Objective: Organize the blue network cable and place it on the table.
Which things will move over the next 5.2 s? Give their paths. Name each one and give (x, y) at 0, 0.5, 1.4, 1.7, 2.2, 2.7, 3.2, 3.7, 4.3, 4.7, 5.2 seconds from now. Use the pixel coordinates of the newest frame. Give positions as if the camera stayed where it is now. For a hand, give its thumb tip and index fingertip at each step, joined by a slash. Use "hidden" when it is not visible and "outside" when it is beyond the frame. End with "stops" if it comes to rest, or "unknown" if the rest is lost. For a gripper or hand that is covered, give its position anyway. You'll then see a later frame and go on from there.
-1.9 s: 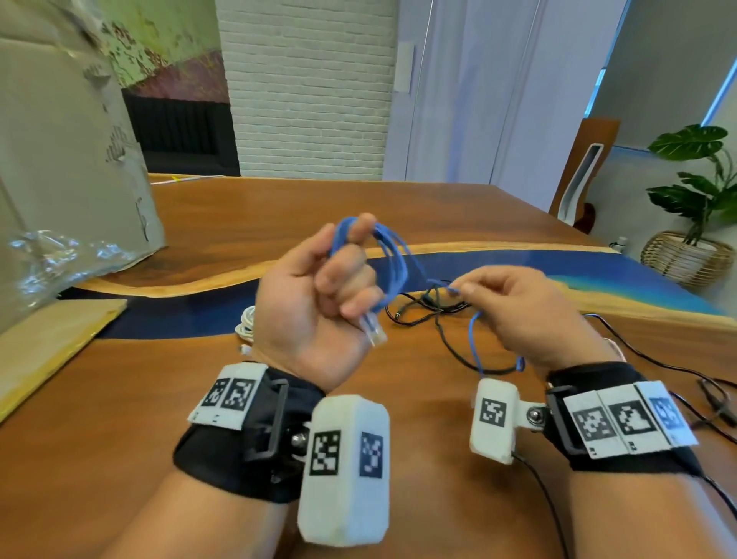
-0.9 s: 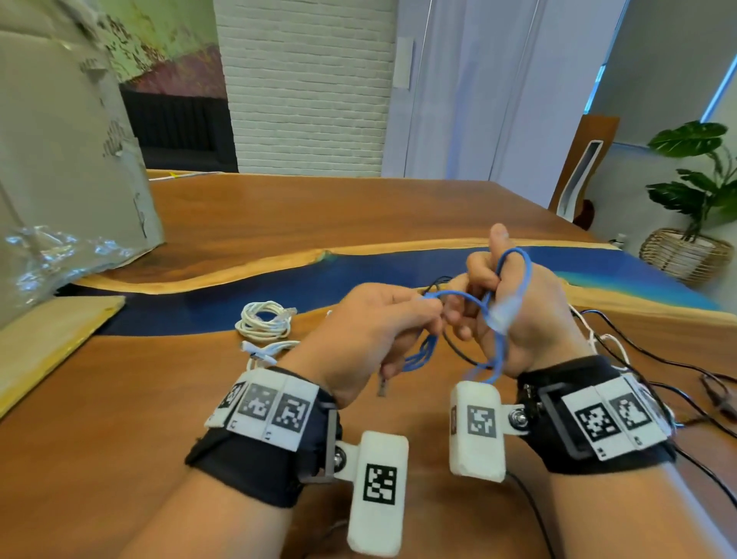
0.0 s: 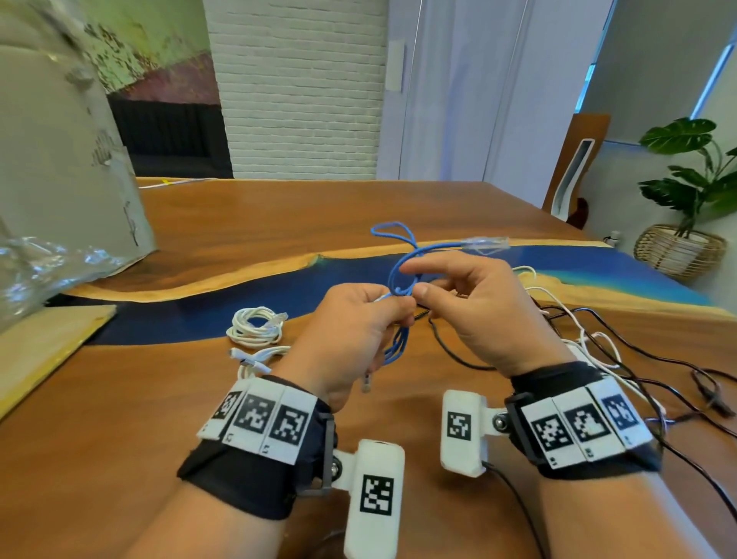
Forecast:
blue network cable: (403, 282) (390, 296) (401, 285) (412, 297) (383, 282) (397, 286) (353, 272) (384, 329) (382, 316) (373, 316) (371, 316)
left hand: (407, 301)/(405, 326) (366, 272)/(366, 292) (378, 265)/(393, 275) (398, 279)/(414, 293) (368, 265)/(383, 274) (368, 245)/(387, 261) (329, 234)/(353, 221) (392, 302)/(412, 337) (367, 256)/(372, 307) (359, 259)/(361, 306) (359, 260)/(359, 308)
right hand: (417, 287)/(405, 266) (484, 256)/(478, 220) (495, 251)/(460, 227) (436, 259)/(409, 261) (474, 247)/(470, 226) (457, 261)/(453, 268) (389, 313)/(388, 332) (425, 285)/(424, 287) (386, 295)/(374, 291) (370, 305)/(367, 317) (359, 335)/(373, 292)

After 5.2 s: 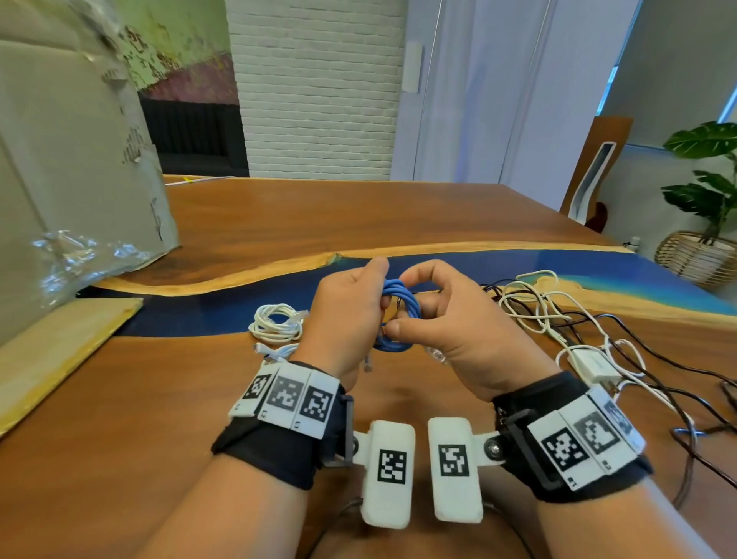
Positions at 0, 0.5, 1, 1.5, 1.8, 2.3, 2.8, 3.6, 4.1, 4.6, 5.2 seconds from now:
blue network cable: (396, 315) (407, 303) (379, 289) (387, 281) (385, 282) (366, 271) (389, 283) (404, 273) (414, 281) (396, 261) (390, 267)
left hand: (384, 259)/(386, 306) (410, 242)/(391, 295) (362, 250)/(362, 280) (369, 228)/(367, 266) (362, 228)/(361, 261) (340, 222)/(343, 257) (363, 235)/(372, 266) (393, 260)/(397, 268) (399, 265)/(407, 270) (369, 243)/(379, 250) (373, 250)/(384, 259)
right hand: (384, 333)/(398, 291) (406, 296)/(435, 239) (429, 277)/(418, 259) (417, 305)/(408, 303) (434, 266)/(425, 266) (417, 291)/(424, 285) (404, 302)/(391, 291) (427, 273)/(442, 237) (439, 264)/(442, 267) (431, 275)/(423, 275) (416, 271)/(396, 271)

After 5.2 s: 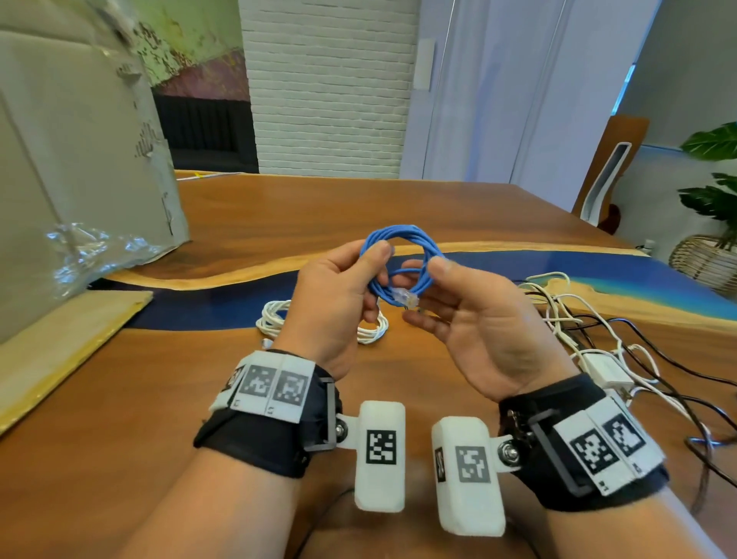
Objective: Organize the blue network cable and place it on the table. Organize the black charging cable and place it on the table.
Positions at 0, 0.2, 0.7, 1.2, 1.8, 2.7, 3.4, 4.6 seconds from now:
blue network cable: (400, 265) (414, 271) (433, 271) (391, 251) (416, 249) (338, 256) (226, 314) (234, 312)
black charging cable with white plug: (532, 302) (532, 302) (532, 302) (532, 302) (532, 302) (532, 302) (532, 302) (524, 281)
left hand: (382, 248)/(393, 258) (395, 251)/(405, 251) (408, 260)/(414, 255) (370, 242)/(377, 244) (397, 242)/(405, 244) (332, 245)/(328, 261) (213, 317)/(203, 319) (444, 251)/(456, 270)
right hand: (426, 270)/(406, 270) (422, 285)/(410, 273) (421, 300)/(438, 286) (466, 269)/(469, 256) (399, 296)/(420, 277) (443, 281)/(436, 274) (416, 305)/(411, 301) (518, 303)/(544, 269)

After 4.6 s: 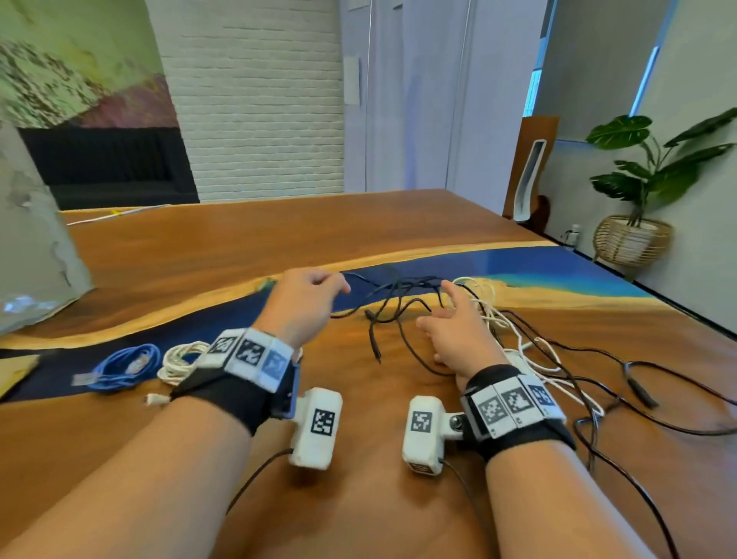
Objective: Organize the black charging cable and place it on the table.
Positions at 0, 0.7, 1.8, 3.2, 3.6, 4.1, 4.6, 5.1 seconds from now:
black charging cable with white plug: (397, 300) (369, 306) (388, 319) (372, 342) (392, 329) (411, 331) (360, 343) (300, 379)
loose white cable: (507, 330) (464, 296) (426, 310) (406, 308) (391, 324) (402, 358) stops
left hand: (338, 274)/(353, 291) (276, 295)/(302, 294) (343, 341)/(357, 349) (344, 328)/(338, 281) (362, 316)/(385, 315) (380, 318)/(382, 295) (377, 328)/(387, 317) (329, 321)/(343, 363)
right hand: (419, 313)/(444, 277) (458, 286)/(493, 252) (448, 249)/(440, 213) (447, 240)/(425, 241) (444, 244)/(419, 250) (487, 231)/(458, 222) (435, 244)/(393, 238) (402, 271)/(374, 271)

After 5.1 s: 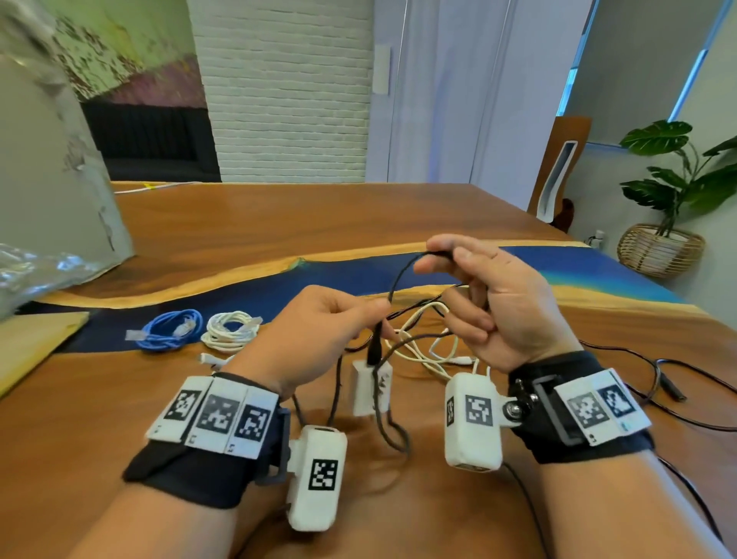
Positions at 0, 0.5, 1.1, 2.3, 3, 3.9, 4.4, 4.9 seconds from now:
black charging cable with white plug: (386, 337) (382, 332) (339, 336) (347, 330) (357, 323) (377, 316) (330, 292) (361, 310)
left hand: (386, 294)/(398, 335) (356, 264)/(377, 282) (327, 259)/(332, 227) (347, 273)/(348, 248) (341, 261)/(387, 268) (362, 302)/(384, 322) (306, 241)/(346, 230) (364, 304)/(386, 308)
right hand: (460, 251)/(434, 248) (441, 268)/(427, 267) (353, 341)/(380, 386) (352, 344)/(377, 378) (423, 284)/(406, 268) (396, 299)/(378, 302) (388, 301)/(382, 312) (365, 346)/(386, 361)

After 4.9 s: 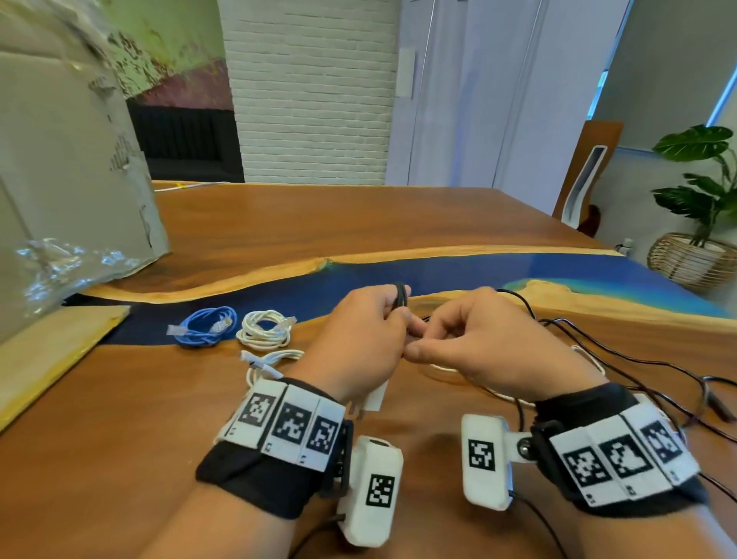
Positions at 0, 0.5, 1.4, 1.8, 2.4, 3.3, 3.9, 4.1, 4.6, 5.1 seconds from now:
black charging cable with white plug: (401, 313) (405, 328) (396, 314) (394, 312) (385, 302) (388, 317) (392, 311) (381, 302) (370, 297) (377, 296)
left hand: (403, 308)/(424, 313) (403, 281)/(412, 318) (386, 271)/(400, 305) (379, 267)/(403, 293) (364, 257)/(388, 280) (374, 273)/(389, 300) (372, 268)/(392, 300) (356, 262)/(376, 289) (341, 253)/(366, 275) (354, 267)/(378, 275)
right hand: (406, 350)/(427, 367) (440, 303)/(430, 297) (399, 319)/(398, 311) (412, 303)/(419, 268) (427, 303)/(414, 298) (402, 301)/(412, 250) (410, 320)/(409, 288) (415, 306)/(406, 283) (403, 311)/(398, 310) (399, 304)/(388, 300)

